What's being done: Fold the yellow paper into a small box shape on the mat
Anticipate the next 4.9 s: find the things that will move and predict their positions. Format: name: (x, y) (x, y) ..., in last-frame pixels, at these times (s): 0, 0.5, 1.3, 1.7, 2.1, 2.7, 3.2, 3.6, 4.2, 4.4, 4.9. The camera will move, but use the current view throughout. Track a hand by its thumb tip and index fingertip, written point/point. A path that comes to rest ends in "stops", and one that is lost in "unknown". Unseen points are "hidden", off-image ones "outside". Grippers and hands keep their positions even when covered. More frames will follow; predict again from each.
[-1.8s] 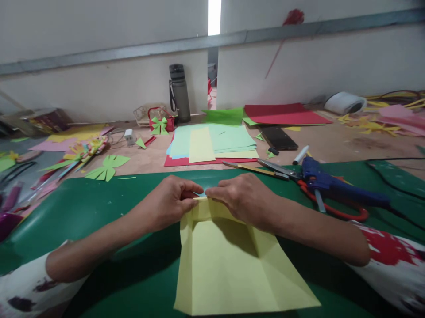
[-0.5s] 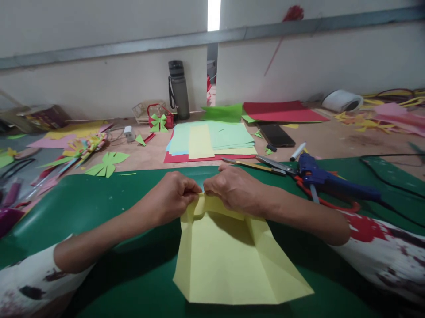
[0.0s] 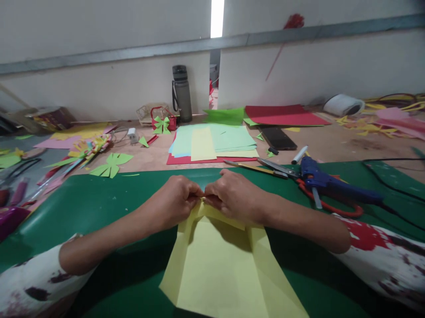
yellow folded paper: (222, 262) (223, 263) (218, 263) (209, 251) (223, 233) (227, 229) (226, 227) (226, 228) (225, 230) (220, 229) (222, 231)
left hand: (197, 199)/(207, 205) (198, 202)/(199, 210) (195, 197)/(195, 208) (216, 202)/(235, 187) (205, 183)/(209, 192) (203, 184)/(216, 187) (212, 182)/(218, 188) (210, 180)/(215, 190) (215, 187)/(213, 197) (213, 188)/(210, 198) (218, 187)/(214, 193)
right hand: (210, 198)/(214, 204) (221, 199)/(215, 205) (217, 197)/(216, 205) (223, 197)/(219, 202) (234, 195)/(224, 181) (234, 181)/(245, 192) (236, 178)/(243, 191) (247, 178)/(243, 191) (241, 183)/(238, 192) (249, 185)/(244, 194) (242, 182)/(241, 194)

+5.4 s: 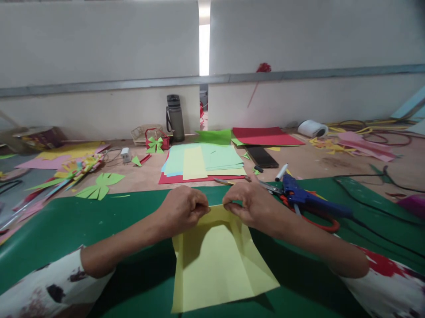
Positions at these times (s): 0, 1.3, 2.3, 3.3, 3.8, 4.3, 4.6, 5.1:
yellow folded paper: (216, 258) (229, 250) (227, 248) (216, 251) (199, 247) (203, 246) (201, 243) (199, 239)
right hand: (232, 203)/(229, 213) (235, 204)/(241, 215) (233, 203)/(235, 214) (239, 202)/(236, 210) (221, 200)/(239, 213) (224, 228)/(226, 239) (221, 235)/(226, 247) (221, 233)/(225, 246)

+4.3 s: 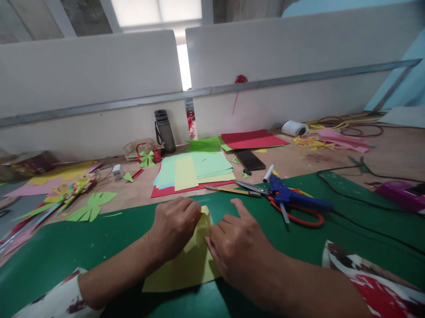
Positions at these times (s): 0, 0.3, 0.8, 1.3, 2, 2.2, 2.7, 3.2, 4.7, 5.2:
yellow folded paper: (191, 256) (189, 254) (187, 250) (189, 250) (191, 252) (201, 258) (217, 248) (230, 248) (221, 241) (223, 245)
left hand: (194, 209)/(195, 216) (184, 212)/(194, 214) (182, 219)/(196, 217) (183, 216)/(202, 208) (193, 207)/(187, 216) (199, 212)/(193, 220) (186, 212)/(185, 221) (193, 209)/(193, 214) (188, 240)/(196, 244) (202, 222)/(189, 214)
right hand: (211, 236)/(215, 246) (208, 243)/(213, 255) (207, 241)/(212, 254) (206, 241)/(213, 255) (212, 223)/(224, 227) (208, 217)/(215, 213) (216, 205)/(219, 211) (206, 203)/(212, 208) (211, 202)/(213, 209) (204, 199)/(213, 208)

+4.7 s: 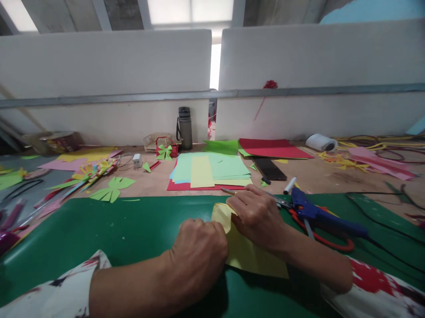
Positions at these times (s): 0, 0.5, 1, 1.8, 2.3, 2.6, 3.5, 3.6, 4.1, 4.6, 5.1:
yellow folded paper: (242, 246) (244, 250) (231, 251) (220, 235) (227, 236) (220, 243) (213, 238) (214, 234) (191, 237) (200, 223) (199, 218)
left hand: (207, 238)/(213, 244) (225, 223)/(210, 213) (208, 203)/(196, 219) (200, 205)/(201, 208) (202, 222)/(193, 236) (193, 216)/(192, 224) (189, 185)/(187, 185) (180, 188)/(178, 193) (183, 204)/(191, 189) (195, 194)/(196, 186) (225, 305)/(214, 255)
right hand: (235, 205)/(235, 213) (227, 201)/(234, 211) (227, 202)/(234, 210) (235, 201)/(231, 207) (232, 221)/(224, 204) (222, 207)/(225, 208) (240, 214)/(230, 204) (242, 217)/(234, 198) (233, 218)/(223, 213) (225, 238)/(242, 256) (225, 238)/(233, 247)

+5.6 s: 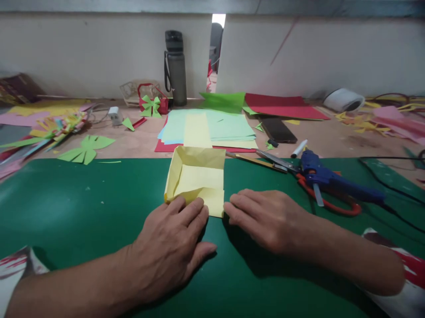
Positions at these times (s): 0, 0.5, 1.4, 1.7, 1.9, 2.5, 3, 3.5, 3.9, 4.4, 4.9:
left hand: (214, 245)/(209, 217) (203, 218)/(204, 222) (205, 224)/(207, 226) (205, 225)/(205, 229) (204, 225)/(205, 229) (205, 225)/(207, 226) (207, 229)/(205, 227) (206, 235)/(206, 229) (205, 238)/(206, 227) (205, 237)/(205, 230) (208, 239)/(205, 229)
right hand: (233, 219)/(230, 218) (229, 214)/(228, 222) (218, 209)/(221, 218) (217, 209)/(222, 216) (217, 208)/(223, 215) (218, 207)/(220, 211) (216, 206)/(221, 213) (218, 206)/(222, 208) (224, 224)/(211, 216) (237, 223)/(221, 215) (232, 221)/(213, 211)

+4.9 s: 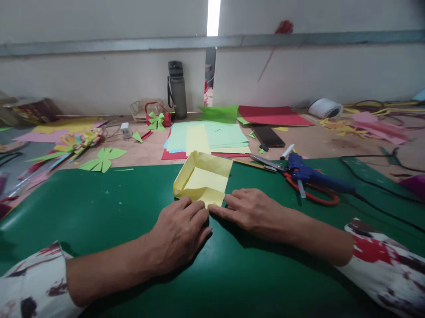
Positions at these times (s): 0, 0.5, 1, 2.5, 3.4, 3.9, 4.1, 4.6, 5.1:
left hand: (211, 227)/(208, 221) (208, 224)/(208, 217) (186, 197)/(186, 200) (204, 208)/(198, 211) (192, 214)/(195, 220) (192, 214)/(193, 222) (192, 214)/(192, 222) (193, 218)/(196, 217) (197, 222)/(197, 217)
right hand: (230, 213)/(215, 206) (241, 208)/(229, 206) (253, 166)/(242, 165) (212, 202)/(216, 205) (206, 204)/(208, 209) (206, 202)/(213, 210) (207, 202)/(212, 209) (206, 203)/(213, 210) (204, 198)/(209, 207)

